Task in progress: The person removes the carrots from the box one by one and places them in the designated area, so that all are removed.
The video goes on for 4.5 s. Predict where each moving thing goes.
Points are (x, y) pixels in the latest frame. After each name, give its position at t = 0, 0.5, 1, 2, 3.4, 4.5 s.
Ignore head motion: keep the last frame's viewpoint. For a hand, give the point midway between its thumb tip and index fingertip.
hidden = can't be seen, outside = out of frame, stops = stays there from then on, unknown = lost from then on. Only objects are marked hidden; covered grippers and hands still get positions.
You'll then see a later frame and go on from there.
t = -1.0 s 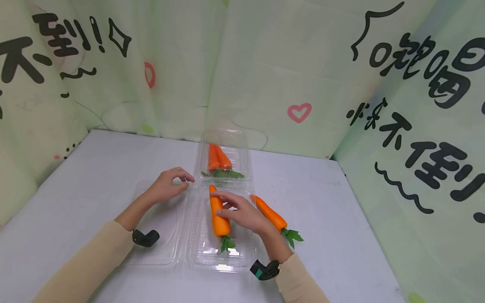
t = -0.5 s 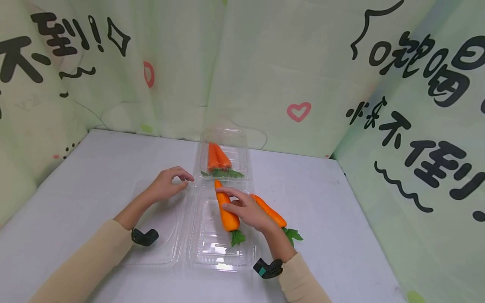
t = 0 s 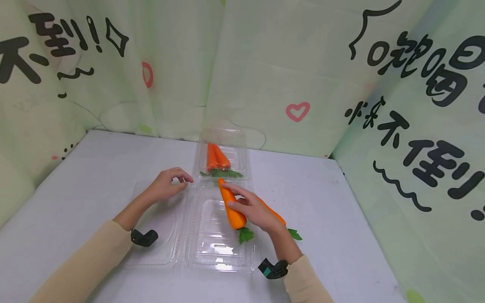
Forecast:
orange toy carrot with green leaves: (234, 209) (240, 207) (244, 206) (254, 204) (266, 211) (278, 206)
right hand: (231, 193) (237, 191) (243, 188) (253, 187) (266, 195) (278, 194)

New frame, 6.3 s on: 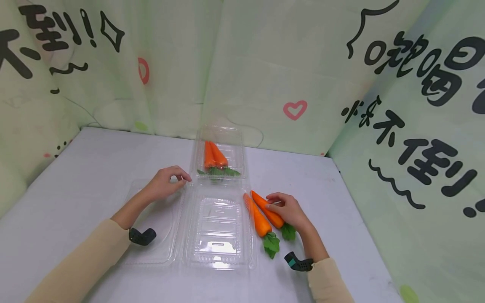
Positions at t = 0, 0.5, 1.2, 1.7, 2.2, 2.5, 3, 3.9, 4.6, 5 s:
left hand: (195, 180) (196, 174) (202, 163) (207, 163) (210, 162) (211, 162) (212, 161) stops
right hand: (272, 201) (273, 197) (270, 188) (266, 183) (262, 180) (258, 178) (255, 176) (250, 174) stops

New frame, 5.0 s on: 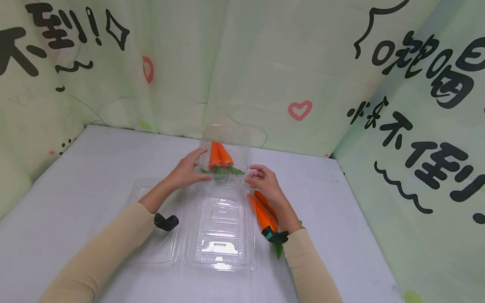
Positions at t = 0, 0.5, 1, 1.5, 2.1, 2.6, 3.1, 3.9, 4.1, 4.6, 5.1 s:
clear plastic clamshell box: (225, 156) (226, 155) (226, 154) (225, 153) (224, 150) (219, 150) (215, 150) (204, 152) (201, 154) (196, 157) (194, 159)
left hand: (218, 163) (218, 163) (222, 162) (225, 161) (223, 156) (216, 151) (208, 147) (184, 141) (177, 139) (159, 139) (154, 150)

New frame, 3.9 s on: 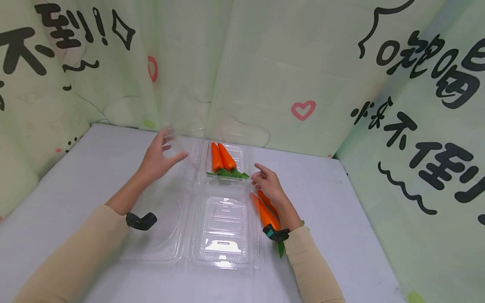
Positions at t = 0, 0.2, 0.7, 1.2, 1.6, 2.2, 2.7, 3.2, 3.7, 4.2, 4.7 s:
clear plastic clamshell box: (208, 151) (205, 153) (199, 156) stops
left hand: (188, 140) (181, 138) (163, 138) (158, 149) (160, 158) (172, 155) (192, 158) (204, 164) stops
right hand: (260, 169) (260, 169) (260, 169) (260, 169) (260, 169) (264, 165) (260, 159) (253, 158) (247, 157) (242, 156) (237, 156)

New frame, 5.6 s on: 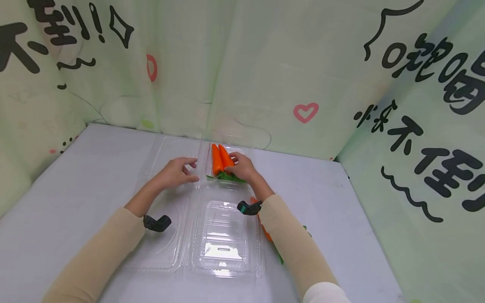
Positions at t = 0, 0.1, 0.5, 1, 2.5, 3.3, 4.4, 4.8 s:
orange toy carrot with green leaves: (227, 159) (226, 159) (227, 159) (226, 156) (233, 155) (242, 155) (249, 158) (254, 159)
right hand: (234, 162) (234, 162) (234, 162) (234, 160) (241, 156) (251, 156) (259, 159) (263, 160)

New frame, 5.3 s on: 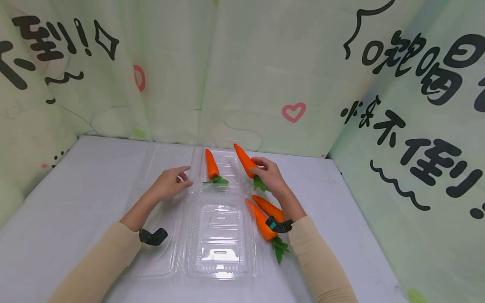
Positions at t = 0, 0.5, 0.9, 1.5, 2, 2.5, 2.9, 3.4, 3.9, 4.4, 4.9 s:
orange toy carrot with green leaves: (247, 162) (250, 163) (252, 164) (255, 166) (257, 167) (259, 170) (262, 173) (263, 175) (262, 179) (260, 183) (259, 184)
right hand: (257, 163) (259, 164) (262, 165) (265, 167) (267, 168) (269, 171) (272, 173) (272, 176) (271, 179) (270, 181) (269, 183)

